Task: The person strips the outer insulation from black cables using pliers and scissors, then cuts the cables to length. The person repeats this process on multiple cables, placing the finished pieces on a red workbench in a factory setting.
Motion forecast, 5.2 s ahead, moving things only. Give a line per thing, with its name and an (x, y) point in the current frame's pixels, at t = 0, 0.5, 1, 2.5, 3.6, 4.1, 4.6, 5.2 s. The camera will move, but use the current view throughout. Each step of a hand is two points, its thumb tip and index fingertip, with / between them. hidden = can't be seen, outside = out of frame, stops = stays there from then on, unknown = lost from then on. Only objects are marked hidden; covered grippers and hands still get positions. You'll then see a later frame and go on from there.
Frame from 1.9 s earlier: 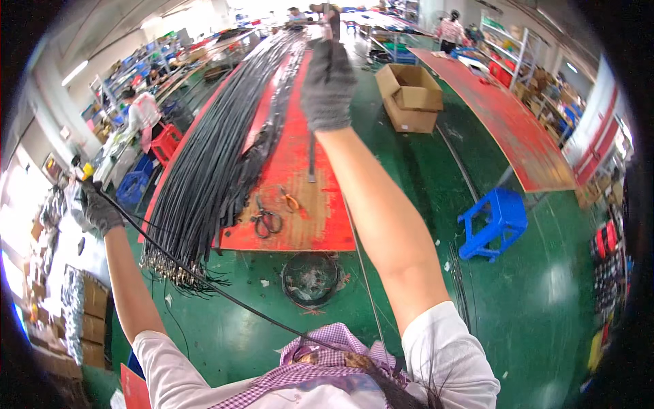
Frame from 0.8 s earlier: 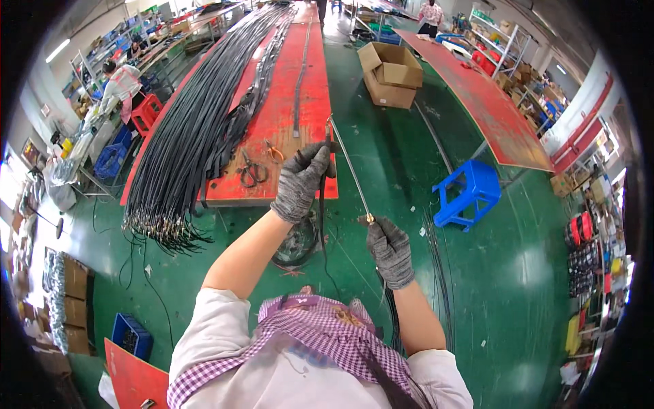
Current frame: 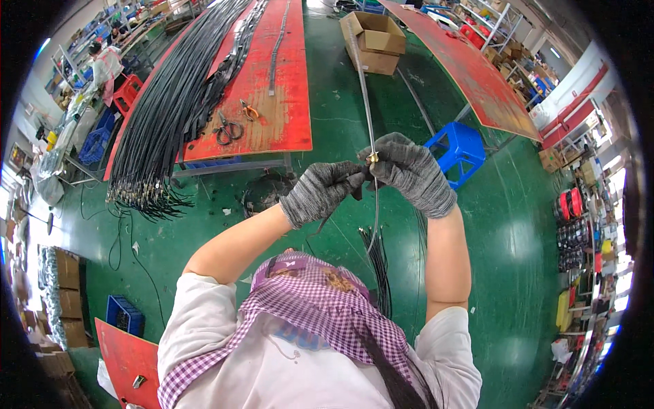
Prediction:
black cable assembly with metal rod and brass fitting: (373, 157) (400, 129) (405, 125) (418, 136) (406, 126) (321, 136) (222, 156) (208, 148)
left hand: (357, 183)/(364, 178) (364, 168)/(379, 140) (387, 160)/(393, 130) (410, 160)/(404, 133) (389, 151)/(396, 136) (318, 155)/(324, 150) (224, 159)/(228, 162) (210, 151)/(213, 154)
right hand: (376, 166)/(370, 154) (396, 141)/(391, 134) (400, 135)/(397, 127) (409, 144)/(405, 136) (398, 139)/(387, 134) (315, 141)/(312, 141) (256, 138)/(260, 136) (233, 129)/(234, 120)

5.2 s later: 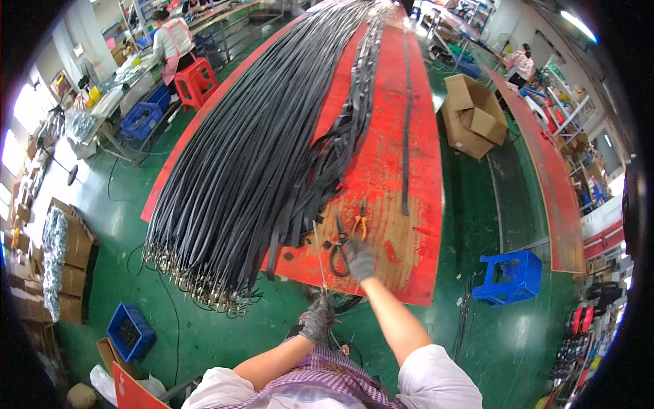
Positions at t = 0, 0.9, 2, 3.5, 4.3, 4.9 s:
black cable assembly with metal rod and brass fitting: (324, 289) (373, 331) (378, 343) (347, 327) (325, 335) (383, 343)
left hand: (326, 297)/(331, 305) (378, 333)/(385, 335) (368, 351)/(374, 356) (353, 344)/(359, 343) (322, 350)/(326, 354) (383, 349)/(385, 356)
right hand: (351, 251)/(356, 241) (391, 391)/(392, 389) (394, 380)/(400, 374) (240, 357)/(236, 348) (181, 354)/(183, 349) (398, 369)/(403, 360)

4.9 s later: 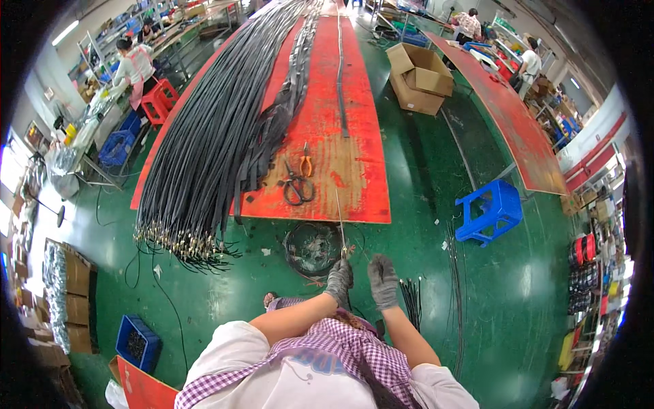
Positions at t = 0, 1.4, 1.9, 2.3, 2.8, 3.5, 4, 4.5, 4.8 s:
black cable assembly with metal rod and brass fitting: (344, 252) (331, 231) (339, 228) (339, 229) (335, 227) (327, 230) stops
left hand: (346, 258)/(350, 265) (336, 234)/(342, 239) (343, 233)/(347, 239) (344, 233)/(349, 240) (341, 231)/(346, 238) (333, 236)/(339, 240) stops
right hand: (364, 272)/(365, 262) (353, 287)/(356, 284) (357, 284)/(360, 282) (358, 285)/(360, 281) (354, 285)/(356, 281) (348, 287)/(351, 284) stops

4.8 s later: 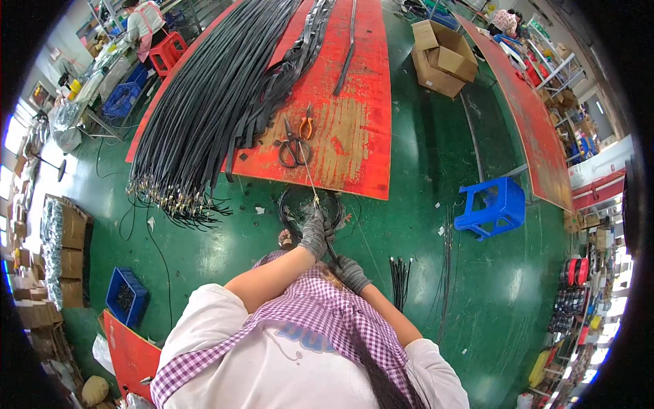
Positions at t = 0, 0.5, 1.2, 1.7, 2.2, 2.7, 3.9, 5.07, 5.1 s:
black cable assembly with metal rod and brass fitting: (317, 200) (282, 204) (275, 180) (277, 176) (279, 177) (298, 184) (341, 171) (297, 190) (297, 188)
green pull cord loop: hidden hidden (327, 129) (321, 163) (318, 165) (318, 198) hidden (331, 157) (326, 156)
left hand: (320, 208)/(325, 215) (285, 208)/(291, 217) (274, 184)/(277, 190) (275, 180)/(279, 186) (279, 182)/(284, 189) (303, 193)/(306, 196) (337, 183)/(341, 186) (291, 193)/(284, 202) (291, 192)/(284, 201)
right hand: (330, 265)/(333, 260) (310, 213)/(317, 200) (275, 143)/(288, 131) (321, 160)/(327, 167) (320, 162)/(324, 172) (313, 238)/(314, 229) (339, 172)/(336, 173) (325, 161)/(322, 162) (321, 166)/(319, 165)

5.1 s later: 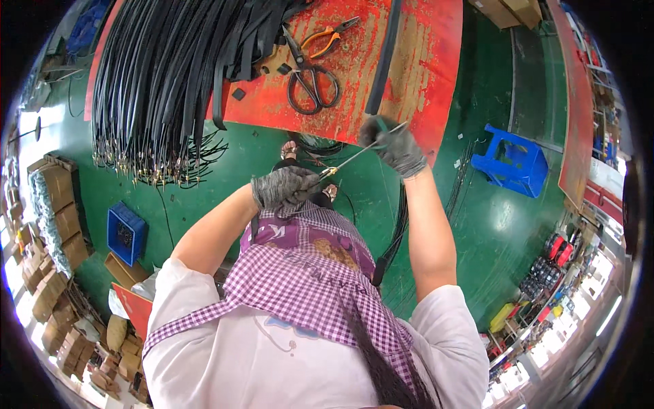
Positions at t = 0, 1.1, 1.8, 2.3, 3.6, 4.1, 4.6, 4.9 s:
black cable assembly with metal rod and brass fitting: (330, 171) (392, 216) (406, 237) (399, 230) (354, 199) (355, 186) (376, 154) (374, 165)
long flat black sleeve: (386, 56) (386, 56) (386, 56) (386, 56) (385, 56) (389, 45) (396, 28) (400, 29)
green pull cord loop: (382, 127) (383, 195) (405, 217) (403, 206) (359, 158) (362, 153) (383, 124) (383, 127)
left hand: (320, 176)/(310, 190) (375, 218)/(378, 211) (378, 244)/(396, 231) (346, 165)/(357, 157) (394, 61)/(384, 77) (398, 50)/(388, 67) (404, 35)/(395, 49) (408, 33)/(399, 45)
right hand: (371, 140)/(365, 132) (387, 231)/(388, 211) (384, 251)/(387, 237) (384, 247)/(379, 240) (352, 210)/(340, 216) (341, 209)/(341, 201) (369, 165)/(361, 168) (365, 176)/(360, 176)

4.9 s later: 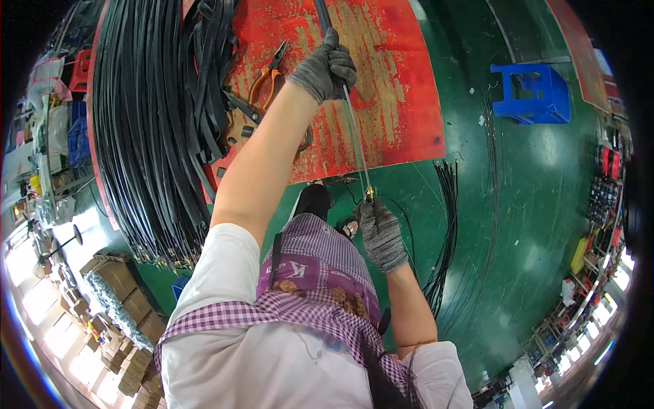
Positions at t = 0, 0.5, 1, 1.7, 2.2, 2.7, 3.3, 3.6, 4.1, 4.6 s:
black cable assembly with metal rod and brass fitting: (369, 193) (375, 188) (372, 185) (362, 191) (367, 202) (365, 199) (362, 201) (359, 191) (369, 148) (364, 141)
long flat black sleeve: (328, 29) outside outside (320, 12) (317, 18) (325, 3) (325, 17) (328, 20) (355, 44) (353, 38)
green pull cord loop: (357, 153) (361, 140) (357, 130) (348, 150) (348, 155) (355, 154) (349, 157) (338, 160) (360, 136) (352, 119)
left hand: (334, 31)/(331, 52) (334, 2)/(329, 21) outside/(328, 8) (328, 24)/(328, 46) (325, 28)/(322, 48) (333, 15)/(330, 35) (330, 29)/(329, 50) (336, 34)/(334, 56) (356, 56)/(361, 74) (354, 45)/(353, 65)
right hand: (362, 210)/(360, 209) (367, 204)/(370, 197) (363, 209)/(362, 198) (358, 206)/(350, 211) (359, 217)/(358, 219) (356, 221)/(357, 219) (356, 218)/(352, 222) (354, 207)/(351, 214) (371, 158)/(355, 173) (364, 146)/(354, 161)

